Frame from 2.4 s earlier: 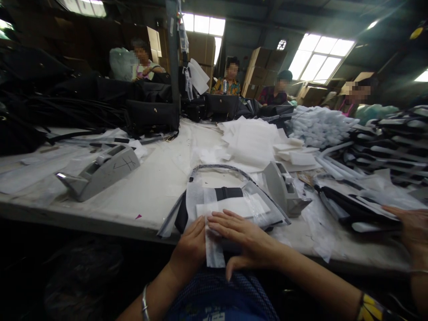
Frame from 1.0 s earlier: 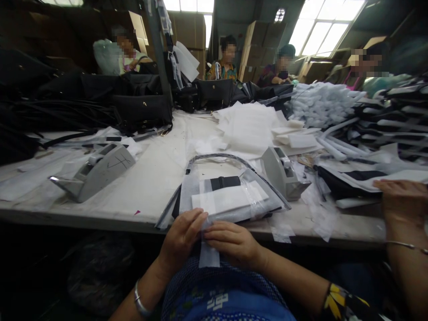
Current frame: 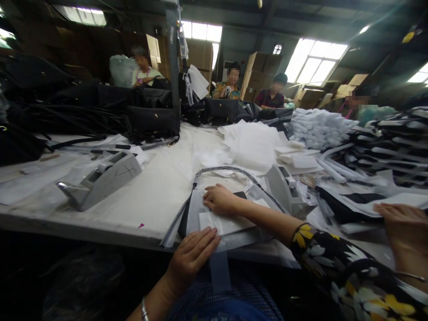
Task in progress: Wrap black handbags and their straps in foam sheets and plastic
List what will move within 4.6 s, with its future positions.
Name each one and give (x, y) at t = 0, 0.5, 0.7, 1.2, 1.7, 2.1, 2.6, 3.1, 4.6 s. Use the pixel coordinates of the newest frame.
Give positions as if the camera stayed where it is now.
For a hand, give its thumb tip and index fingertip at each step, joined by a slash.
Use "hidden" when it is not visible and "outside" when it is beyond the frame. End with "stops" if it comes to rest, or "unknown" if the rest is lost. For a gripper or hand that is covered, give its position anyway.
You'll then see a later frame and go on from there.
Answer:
black handbag wrapped in foam: (227, 214) (232, 214) (233, 215) (237, 215) (234, 214) (236, 217) (236, 217) (229, 212) (230, 217)
translucent foam strip: (220, 267) (220, 269) (222, 266) (221, 260) (220, 271) (219, 281) (220, 256) (215, 231) (216, 227)
left hand: (207, 249)/(220, 239) (208, 248)/(219, 239) (209, 248)/(218, 237) (208, 246)/(220, 235) (207, 245)/(220, 237) (208, 242)/(222, 236) (209, 245)/(221, 237) (204, 250)/(214, 239) (213, 249)/(221, 230)
right hand: (206, 203)/(208, 208) (224, 233)/(217, 221) (223, 253)/(217, 230) (226, 242)/(218, 229) (222, 266)/(216, 269) (230, 304)/(216, 299) (232, 255)/(219, 258) (212, 216)/(211, 219) unknown

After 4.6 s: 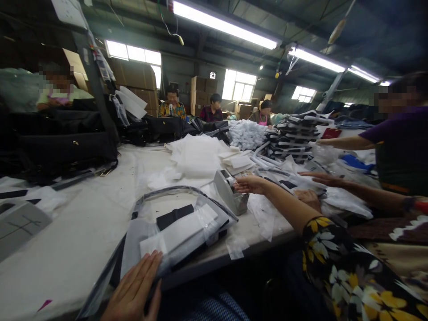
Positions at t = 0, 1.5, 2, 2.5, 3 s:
black handbag wrapped in foam: (175, 235) (185, 241) (190, 242) (190, 237) (180, 239)
translucent foam strip: (159, 254) hidden (151, 250) stops

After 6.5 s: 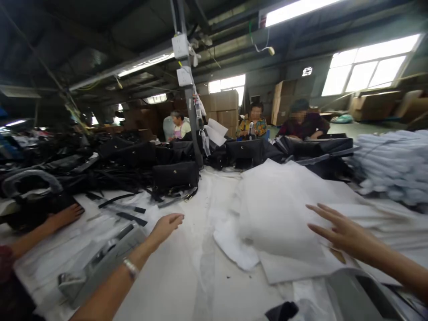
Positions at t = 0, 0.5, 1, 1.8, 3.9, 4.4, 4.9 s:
black handbag wrapped in foam: (284, 313) (248, 299) (215, 286) outside stops
coiled strap in plastic: (187, 194) (188, 195) (197, 206) outside outside outside outside
narrow paper band: hidden hidden hidden hidden hidden (277, 311) outside
left hand: (183, 212)/(185, 216) (185, 194)/(183, 192) (190, 204)/(192, 209) outside outside/(178, 318) outside outside/(172, 318)

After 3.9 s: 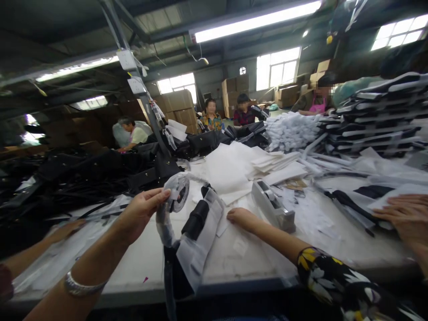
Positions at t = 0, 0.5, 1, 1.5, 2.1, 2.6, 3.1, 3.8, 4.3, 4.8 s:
coiled strap in plastic: (177, 192) (173, 197) (176, 198) (173, 196) (177, 197) (179, 201) (180, 200) (183, 200) (184, 198) (186, 198)
narrow paper band: hidden (222, 198) (189, 209) (186, 204) (182, 205) (172, 200) (162, 195) (174, 200) (172, 200) (182, 210)
left hand: (172, 192)/(178, 195) (168, 196)/(174, 197) (172, 199)/(176, 194) (170, 199)/(170, 192) (179, 207)/(177, 194) (183, 211)/(179, 194) (176, 200)/(179, 196) (181, 202)/(180, 199) (175, 203)/(178, 201) (172, 222)/(178, 200)
right hand: (234, 221)/(231, 224) (230, 205)/(229, 209) (194, 212)/(198, 218) (190, 207)/(195, 214) (180, 210)/(183, 215) (179, 198)/(184, 210) (180, 200)/(182, 214) (183, 206)/(177, 203) (181, 207)/(181, 207) (177, 211)/(185, 210)

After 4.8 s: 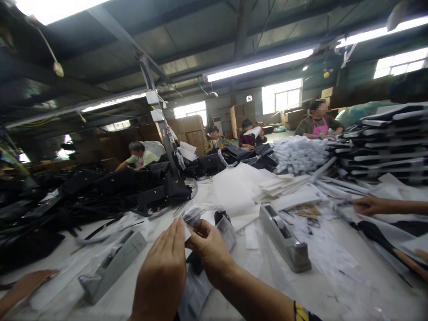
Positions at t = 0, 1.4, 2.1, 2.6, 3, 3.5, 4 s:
coiled strap in plastic: (191, 220) (188, 227) (185, 225) (185, 224) (192, 227) (191, 229) (204, 235)
narrow paper band: (187, 232) (186, 229) (184, 227) (185, 227) (193, 227) (192, 230) (203, 241)
left hand: (176, 244)/(183, 221) (188, 228)/(181, 219) (187, 228)/(180, 218) (187, 228)/(181, 219) (195, 231)/(188, 220) (194, 236)/(187, 224) (202, 246)/(194, 232)
right hand: (182, 232)/(189, 232) (280, 224)/(282, 225) (309, 252)/(307, 255) (311, 264)/(311, 268) (239, 246)/(237, 251) (197, 232)/(199, 245) (203, 239)/(195, 237)

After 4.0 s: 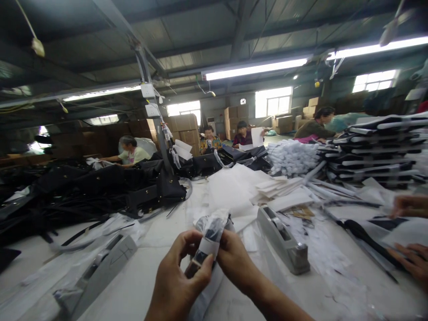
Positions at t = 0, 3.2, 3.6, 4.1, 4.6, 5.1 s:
coiled strap in plastic: (209, 241) hidden (227, 203) stops
brown hang tag: hidden (310, 212) (286, 214) (277, 212) (279, 221) (263, 245)
left hand: (208, 253)/(197, 237) (253, 197)/(246, 188) (295, 195)/(283, 195) (284, 191)/(276, 196) (269, 196)/(265, 196) (265, 192)/(272, 187)
right hand: (208, 245)/(199, 243) (297, 182)/(298, 186) (284, 177)/(283, 180) (273, 213)/(271, 189) (278, 228)/(269, 210) (267, 246)/(251, 222)

